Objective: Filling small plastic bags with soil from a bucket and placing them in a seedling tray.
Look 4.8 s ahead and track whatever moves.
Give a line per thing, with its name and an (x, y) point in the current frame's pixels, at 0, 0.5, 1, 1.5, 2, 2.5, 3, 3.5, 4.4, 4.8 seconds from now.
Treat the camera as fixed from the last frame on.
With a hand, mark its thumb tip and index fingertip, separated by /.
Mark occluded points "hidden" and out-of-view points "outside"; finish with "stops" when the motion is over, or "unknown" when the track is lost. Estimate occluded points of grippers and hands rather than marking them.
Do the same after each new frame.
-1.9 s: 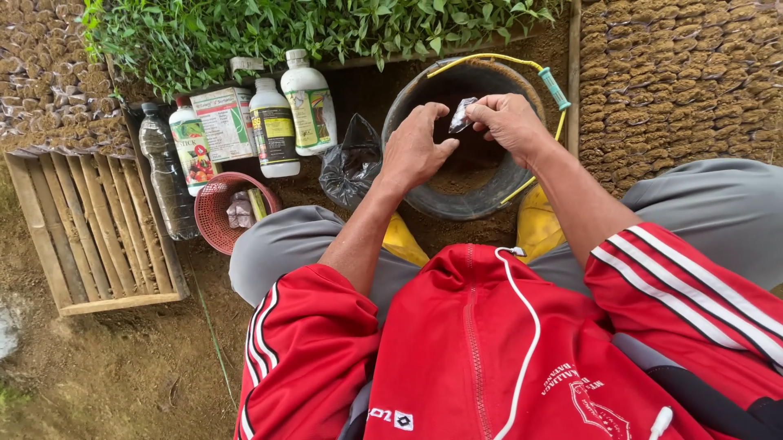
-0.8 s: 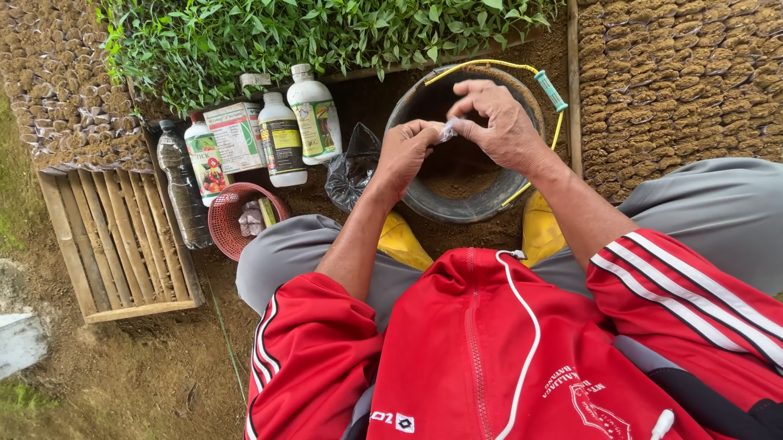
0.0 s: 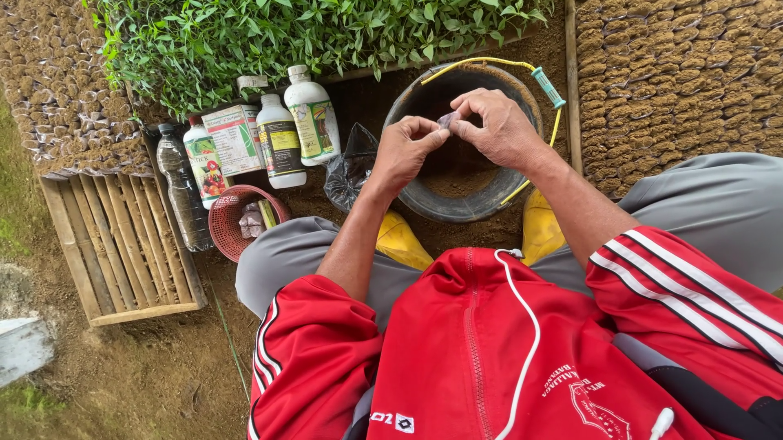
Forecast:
small clear plastic bag: (447, 122) (445, 122) (445, 122) (452, 121) (445, 121) (439, 124) (442, 131) (444, 139) stops
left hand: (445, 138)/(441, 137) (440, 132)/(444, 125) (433, 136)/(439, 118) (438, 139)/(446, 113) (433, 144)/(440, 115) (436, 149)/(438, 122) (438, 161)/(444, 131) (436, 166)/(445, 139) (438, 167)/(449, 139) (433, 164)/(443, 137)
right hand: (453, 126)/(462, 128) (456, 128)/(463, 130) (459, 126)/(465, 127) (462, 128)/(462, 128) (460, 137)/(455, 131) (443, 183)/(446, 172) (453, 190)/(461, 192) (483, 78)/(473, 93) (451, 94)/(433, 84) (455, 167)/(446, 164)

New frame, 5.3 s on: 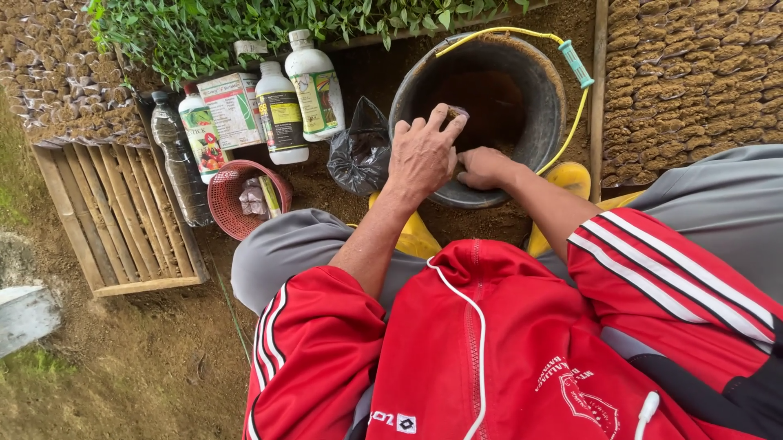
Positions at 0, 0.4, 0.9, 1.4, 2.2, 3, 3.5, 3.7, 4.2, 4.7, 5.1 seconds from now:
small clear plastic bag: (456, 114) (450, 109) (450, 105) (459, 94) (451, 111) (441, 109) (449, 108) (447, 103) (447, 114) stops
left hand: (449, 147)/(460, 117) (441, 139)/(453, 110) (447, 139)/(454, 111) (436, 123)/(443, 79) (461, 132)/(462, 102) (461, 127)/(460, 98) (464, 131)/(463, 94) (461, 127)/(460, 91) (463, 135)/(464, 101) (467, 136)/(471, 110) (466, 137)/(467, 119)
right hand: (459, 178)/(463, 168) (493, 73)/(482, 80) (470, 117)/(453, 81) (458, 109)/(453, 96) (458, 133)/(439, 106) (476, 130)/(462, 121) (443, 146)/(444, 142) (442, 155)/(449, 155) (456, 139)/(454, 144) (511, 16)/(497, 43) (478, 40)/(472, 77)

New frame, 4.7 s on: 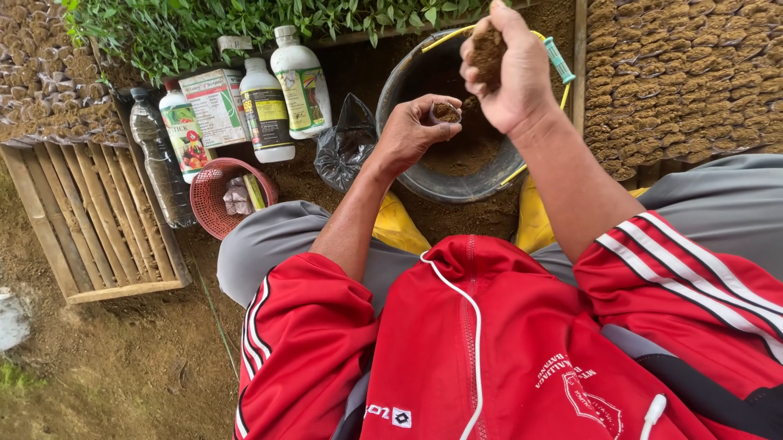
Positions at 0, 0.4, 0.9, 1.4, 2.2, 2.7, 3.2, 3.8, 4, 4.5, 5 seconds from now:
small clear plastic bag: (445, 114) (441, 111) (433, 103) (426, 101) (423, 102) (422, 108) (432, 110) (461, 75) outside (744, 170) (651, 188)
left hand: (456, 132)/(460, 106) (455, 132)/(455, 115) (444, 125)/(445, 98) (436, 116)/(436, 96) (434, 115)/(433, 91) (435, 122)/(433, 87) (429, 136)/(430, 68) (433, 135)/(423, 82) (436, 130)/(429, 80) (440, 137)/(431, 99) (447, 145)/(437, 113)
right hand: (496, 12)/(483, 37) (466, 34)/(460, 69) (460, 56)/(435, 58) (462, 64)/(417, 82) (470, 57)/(421, 92) (455, 71)/(415, 100) (438, 118)/(435, 99) (461, 90)/(478, 74) (619, 5)/outside (736, 174)/(727, 196) (650, 185)/(639, 200)

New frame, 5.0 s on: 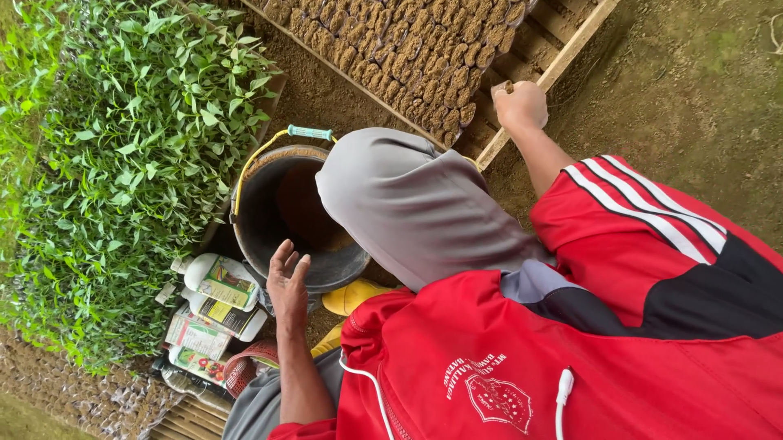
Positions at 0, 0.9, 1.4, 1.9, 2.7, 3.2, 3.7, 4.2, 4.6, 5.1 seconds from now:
small clear plastic bag: hidden hidden hidden hidden (296, 206) (278, 235) (278, 241) (282, 236) (283, 244) (269, 240)
left hand: (307, 262)/(287, 243) (316, 261)/(296, 245) (321, 260)/(302, 241) (269, 287)/(246, 266) (281, 258)/(266, 242) (280, 250)/(277, 246) (281, 251)/(268, 240) (286, 247)/(274, 235) (280, 248)/(277, 243) (271, 250)/(266, 244)
right hand: (499, 88)/(504, 106) (491, 102)/(490, 91) (493, 58)/(493, 61) (304, 141)/(294, 132) (304, 209)/(306, 204) (289, 250)/(292, 237) (293, 246)/(295, 240) (295, 244)/(297, 236) (287, 247)/(292, 241) (273, 241)/(278, 240)

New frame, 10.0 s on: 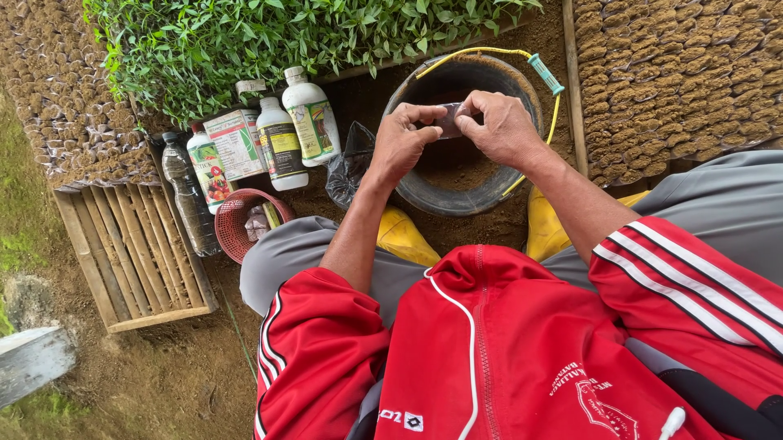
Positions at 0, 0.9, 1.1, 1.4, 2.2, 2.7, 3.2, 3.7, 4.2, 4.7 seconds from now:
small clear plastic bag: (449, 120) (449, 118) (449, 117) (450, 117) (432, 105) (425, 100) (425, 100) (426, 105) (429, 113) (440, 130)
left hand: (437, 135)/(444, 113) (437, 138)/(442, 115) (438, 138)/(444, 116) (439, 137)/(447, 113) (426, 129)/(429, 100) (424, 128)/(421, 98) (424, 130)/(421, 99) (424, 135)/(422, 103) (425, 144)/(425, 109) (427, 155)/(439, 128)
right hand: (458, 122)/(466, 123) (458, 120)/(468, 122) (457, 119)/(468, 121) (458, 120)/(468, 121) (470, 117)/(470, 107) (461, 146)/(467, 101) (458, 163)/(478, 143) (456, 177)/(475, 164) (445, 153)/(447, 163) (475, 76)/(460, 89)

